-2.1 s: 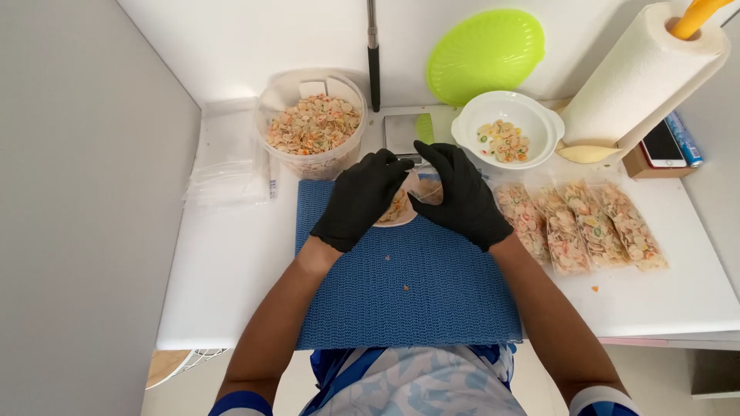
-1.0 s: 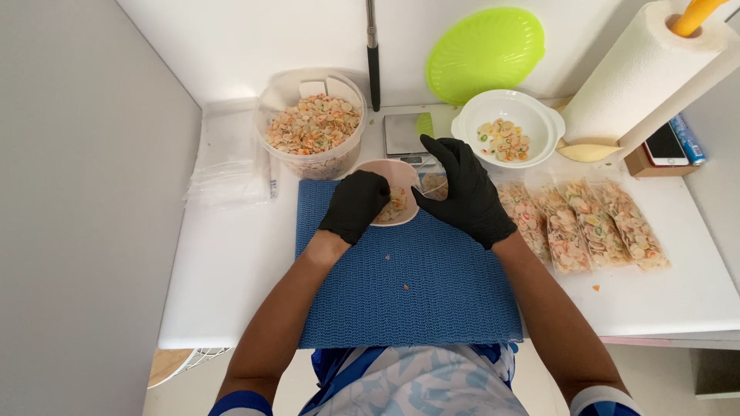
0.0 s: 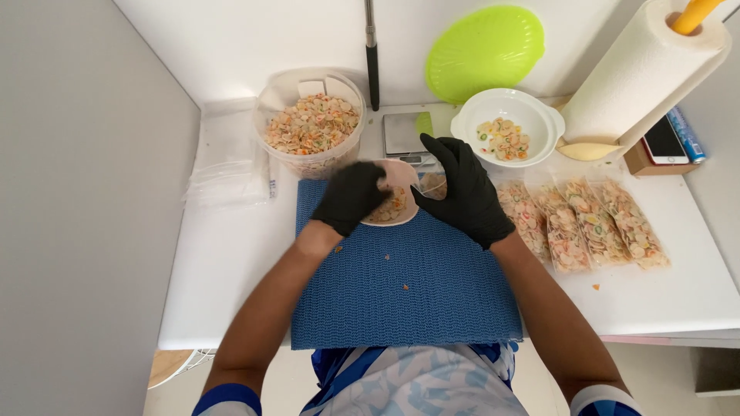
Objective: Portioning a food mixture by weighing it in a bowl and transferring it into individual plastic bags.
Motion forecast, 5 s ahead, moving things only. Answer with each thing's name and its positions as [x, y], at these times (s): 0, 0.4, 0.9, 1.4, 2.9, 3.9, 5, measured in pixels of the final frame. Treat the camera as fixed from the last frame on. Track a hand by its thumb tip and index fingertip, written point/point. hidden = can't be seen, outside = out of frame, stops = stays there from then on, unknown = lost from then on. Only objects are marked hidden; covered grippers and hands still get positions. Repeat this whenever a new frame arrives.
left hand: [389, 188]/[384, 170] [387, 182]/[385, 172] [398, 152]/[400, 148] [385, 201]/[380, 191] [404, 167]/[407, 155] [392, 172]/[388, 163] [397, 199]/[389, 184]
right hand: [399, 183]/[430, 135] [394, 190]/[423, 141] [391, 195]/[414, 141] [392, 201]/[412, 144] [399, 200]/[410, 145] stops

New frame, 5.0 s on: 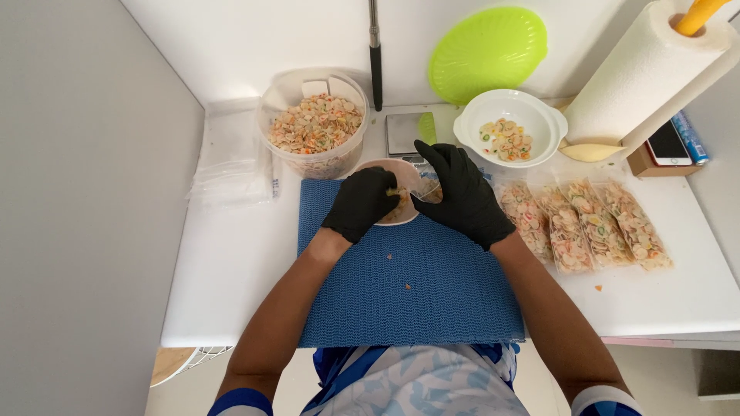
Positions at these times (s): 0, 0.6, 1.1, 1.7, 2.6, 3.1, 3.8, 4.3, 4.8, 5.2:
left hand: [401, 198]/[393, 183] [391, 205]/[388, 187] [396, 194]/[393, 189] [408, 162]/[412, 152] [384, 169]/[387, 162] [403, 161]/[397, 150] [394, 197]/[392, 175] [391, 180]/[387, 178] [411, 173]/[410, 176] [401, 160]/[402, 155]

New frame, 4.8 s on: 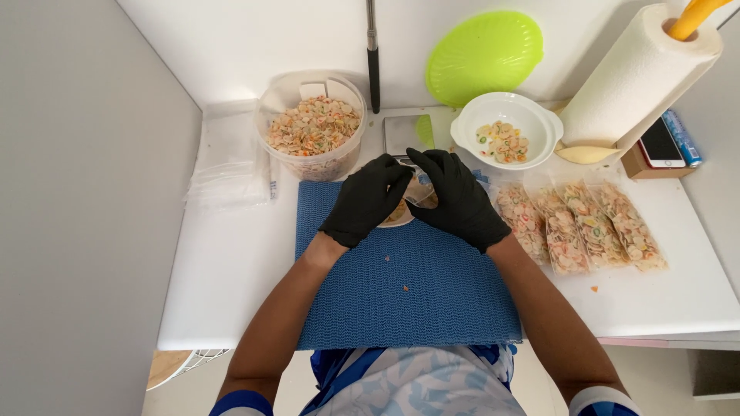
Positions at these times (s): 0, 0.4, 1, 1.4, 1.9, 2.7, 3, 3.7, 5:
left hand: [410, 174]/[409, 177] [400, 162]/[402, 157] [398, 200]/[389, 186] [399, 194]/[392, 186] [414, 170]/[415, 165] [399, 158]/[400, 154] [390, 174]/[391, 157] [395, 198]/[393, 181] [398, 195]/[390, 183]
right hand: [392, 187]/[418, 144] [400, 206]/[415, 151] [403, 201]/[414, 148] [402, 200]/[413, 148] [400, 198]/[417, 149] [401, 208]/[412, 150] [403, 198]/[416, 146] [403, 202]/[410, 151] [401, 194]/[419, 144]

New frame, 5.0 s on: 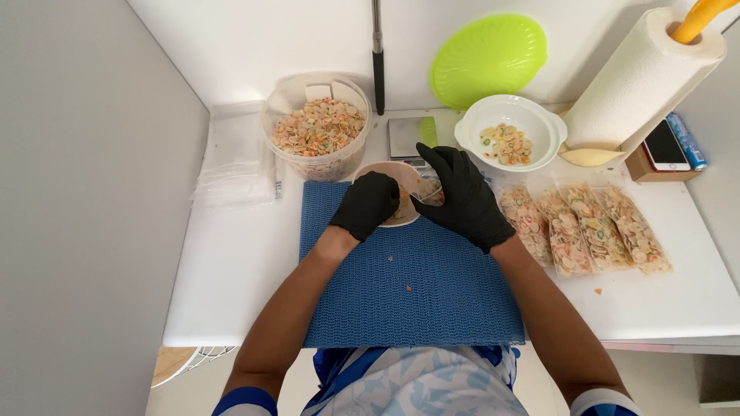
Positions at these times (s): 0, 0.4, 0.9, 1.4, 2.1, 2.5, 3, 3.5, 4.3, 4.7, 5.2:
left hand: [400, 197]/[393, 185] [410, 171]/[410, 162] [396, 204]/[394, 189] [394, 188]/[395, 179] [395, 166]/[392, 150] [399, 202]/[397, 190] [396, 175]/[392, 173] [398, 161]/[402, 151] [404, 167]/[400, 157] [400, 181]/[397, 168] [389, 194]/[393, 182]

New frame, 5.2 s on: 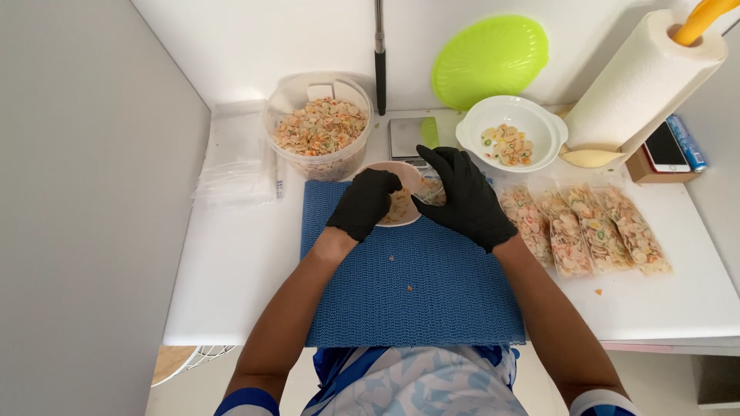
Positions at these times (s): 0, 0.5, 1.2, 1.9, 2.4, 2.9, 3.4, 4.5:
left hand: [392, 193]/[396, 181] [414, 163]/[414, 152] [396, 196]/[399, 186] [420, 166]/[426, 157] [403, 198]/[398, 185] [394, 194]/[387, 186] [407, 197]/[399, 187] [396, 201]/[391, 184]

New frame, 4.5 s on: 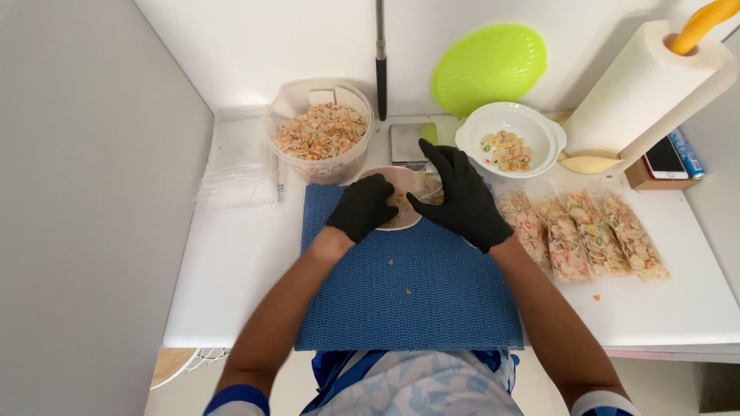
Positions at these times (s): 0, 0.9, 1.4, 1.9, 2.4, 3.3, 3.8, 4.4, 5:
left hand: [396, 206]/[391, 189] [394, 199]/[397, 186] [407, 163]/[406, 151] [395, 193]/[392, 175] [392, 175]/[386, 175] [397, 196]/[396, 185] [418, 180]/[417, 167] [398, 204]/[396, 194] [419, 174]/[425, 165]

